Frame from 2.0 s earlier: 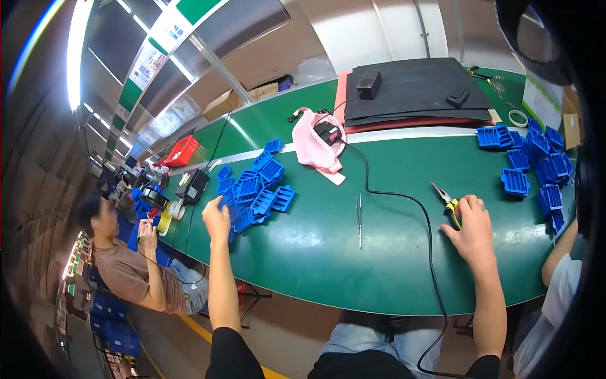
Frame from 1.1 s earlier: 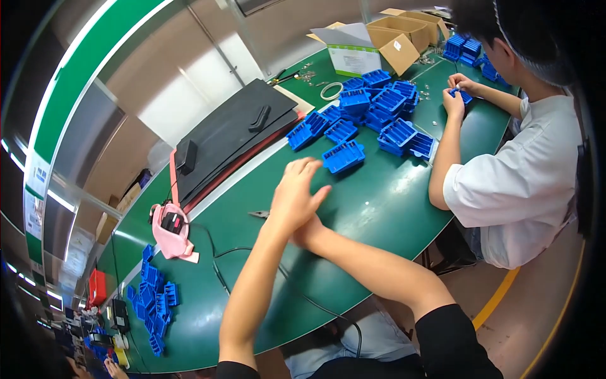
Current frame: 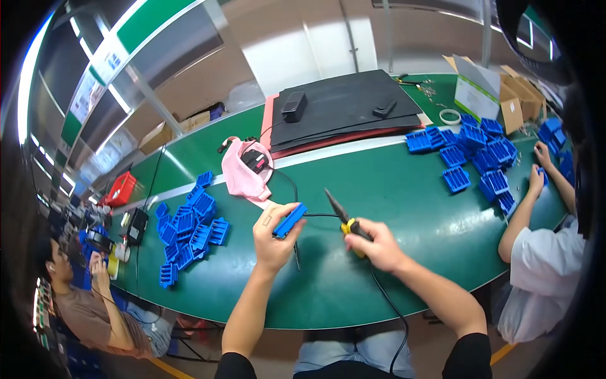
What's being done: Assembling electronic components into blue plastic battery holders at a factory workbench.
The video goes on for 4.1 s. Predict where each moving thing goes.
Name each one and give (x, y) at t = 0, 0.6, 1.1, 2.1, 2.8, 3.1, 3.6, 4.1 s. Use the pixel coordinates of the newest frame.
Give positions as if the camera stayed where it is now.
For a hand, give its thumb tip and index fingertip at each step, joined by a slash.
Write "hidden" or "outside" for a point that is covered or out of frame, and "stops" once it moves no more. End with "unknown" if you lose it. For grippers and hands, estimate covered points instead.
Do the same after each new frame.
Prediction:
yellow and black needle-nose pliers: (348, 227) (339, 251) (340, 251) (342, 251) (341, 256) (342, 256) (341, 258) (337, 260)
blue plastic battery holder: (290, 221) (298, 229) (297, 229) (299, 226) (305, 227) stops
left hand: (304, 222)/(298, 205) (308, 228)/(305, 211) (307, 230)/(304, 212) (304, 226)/(305, 212) (313, 230)/(310, 211) (313, 231)/(312, 212) (314, 231)/(312, 212) (311, 227)/(308, 208)
right hand: (346, 239)/(348, 241) (342, 265)/(339, 267) (342, 265)/(340, 269) (342, 264)/(348, 271) (343, 271)/(342, 271) (343, 270)/(342, 270) (342, 272)/(348, 277) (341, 274)/(345, 277)

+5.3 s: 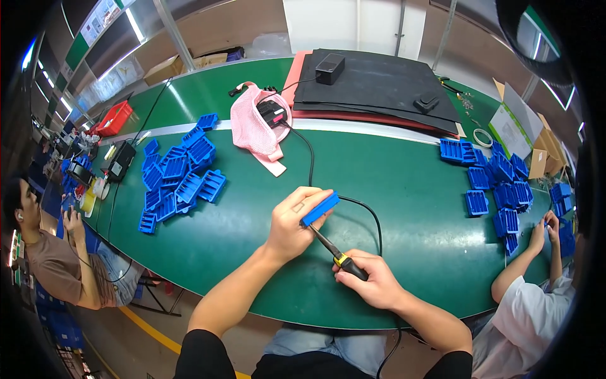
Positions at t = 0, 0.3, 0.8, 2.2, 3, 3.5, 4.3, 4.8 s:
yellow and black needle-nose pliers: (342, 259) (343, 259) (346, 259) (405, 207) stops
blue plastic battery holder: (320, 209) (320, 209) (320, 209) (350, 245) (353, 241) (358, 240) (351, 247) (363, 237)
left hand: (331, 212)/(332, 192) (331, 212)/(333, 192) (328, 213)/(335, 192) (347, 254)/(361, 227) (333, 249)/(348, 235) (339, 247)/(350, 230) (339, 255)/(342, 246) (346, 235)/(356, 216)
right hand: (340, 277)/(340, 276) (341, 276)/(341, 276) (345, 276)/(349, 279) (354, 261)/(357, 241) (363, 250)/(365, 235) (362, 253)/(367, 237) (364, 253)/(363, 243) (360, 253)/(365, 238)

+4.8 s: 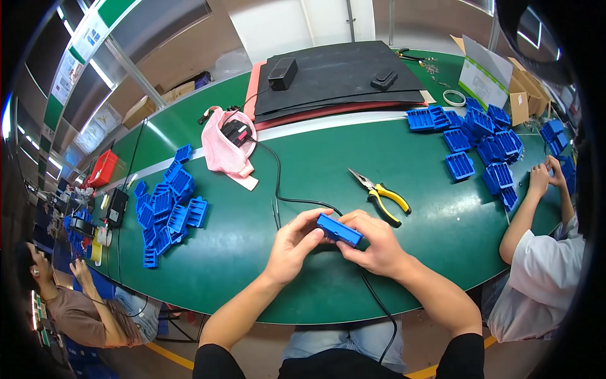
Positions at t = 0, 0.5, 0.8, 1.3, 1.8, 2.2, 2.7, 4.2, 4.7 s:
blue plastic battery holder: (339, 230) (336, 233) (333, 240) (332, 245) (334, 239) (330, 242) (325, 251) (340, 239) (342, 247)
left hand: (321, 232)/(329, 212) (318, 233)/(325, 219) (318, 239)/(326, 227) (313, 248)/(325, 228) (331, 246)/(332, 226) (330, 247)/(329, 231) (324, 255)/(325, 238) (341, 251)/(335, 240) (339, 253)/(335, 242)
right hand: (341, 246)/(340, 231) (340, 247)/(337, 231) (339, 252)/(339, 238) (336, 253)/(340, 242) (334, 252)/(335, 237) (332, 254)/(334, 239) (332, 262)/(334, 249) (354, 231)/(345, 235) (361, 240)/(345, 240)

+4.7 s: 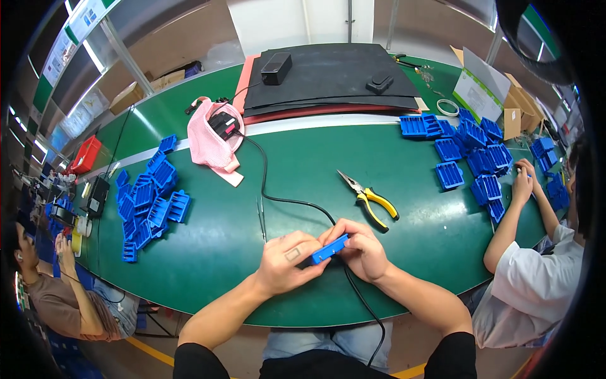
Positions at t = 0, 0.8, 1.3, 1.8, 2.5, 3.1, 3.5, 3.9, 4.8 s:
blue plastic battery holder: (329, 250) (319, 245) (323, 247) (324, 232) (323, 238) (324, 232) (319, 234) (317, 245) (321, 236)
left hand: (325, 256)/(322, 245) (315, 250)/(321, 233) (314, 253)/(321, 240) (308, 245)/(317, 223) (304, 250)/(311, 229) (309, 231)/(319, 220) (305, 232)/(314, 224) (304, 242)/(315, 232) (325, 247)/(320, 220)
right hand: (347, 244)/(331, 243) (326, 252)/(318, 232) (326, 255)/(319, 242) (331, 243)/(332, 229) (334, 245)/(332, 233) (326, 249)/(325, 229) (322, 251)/(323, 231) (323, 259)/(329, 247) (322, 254)/(323, 239)

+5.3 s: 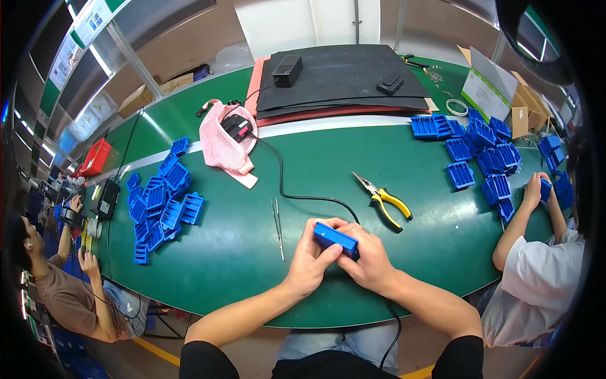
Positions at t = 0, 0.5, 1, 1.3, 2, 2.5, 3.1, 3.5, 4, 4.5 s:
blue plastic battery holder: (335, 238) (334, 247) (329, 260) (341, 236) (337, 229) (326, 236) (331, 230) (176, 174) stops
left hand: (341, 247)/(333, 228) (342, 258)/(331, 235) (335, 272)/(332, 244) (341, 256)/(335, 218) (334, 248)/(327, 207) (324, 235)/(316, 205) (328, 241)/(317, 201) (175, 197)/(150, 179) (163, 178)/(161, 165) (433, 186)/(432, 170)
right hand: (334, 256)/(338, 240) (332, 264)/(335, 244) (332, 267)/(339, 257) (340, 249)/(346, 234) (355, 230)/(351, 199) (341, 255)/(334, 222) (342, 260)/(334, 216) (391, 202)/(389, 188) (367, 204)/(372, 193) (356, 204)/(358, 188)

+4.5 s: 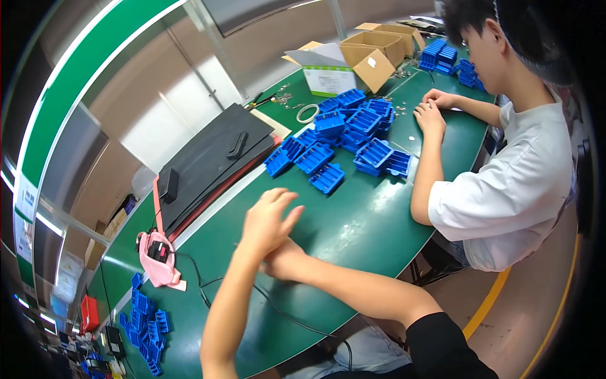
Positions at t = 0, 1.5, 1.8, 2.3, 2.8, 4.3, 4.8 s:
blue plastic battery holder: (327, 178) (200, 295) (200, 294) (203, 295) (204, 296) (214, 298) (207, 296)
left hand: (297, 211)/(291, 199) (211, 300)/(192, 281) (215, 300)/(193, 280) (216, 299)/(195, 278) (213, 299)/(197, 277) (221, 301)/(207, 280) (211, 302)/(201, 277)
right hand: (258, 262)/(254, 248) (258, 299)/(256, 291) (260, 296)/(257, 287) (267, 295)/(267, 288) (264, 296)/(261, 289) (261, 304)/(260, 297) (260, 294)/(260, 286)

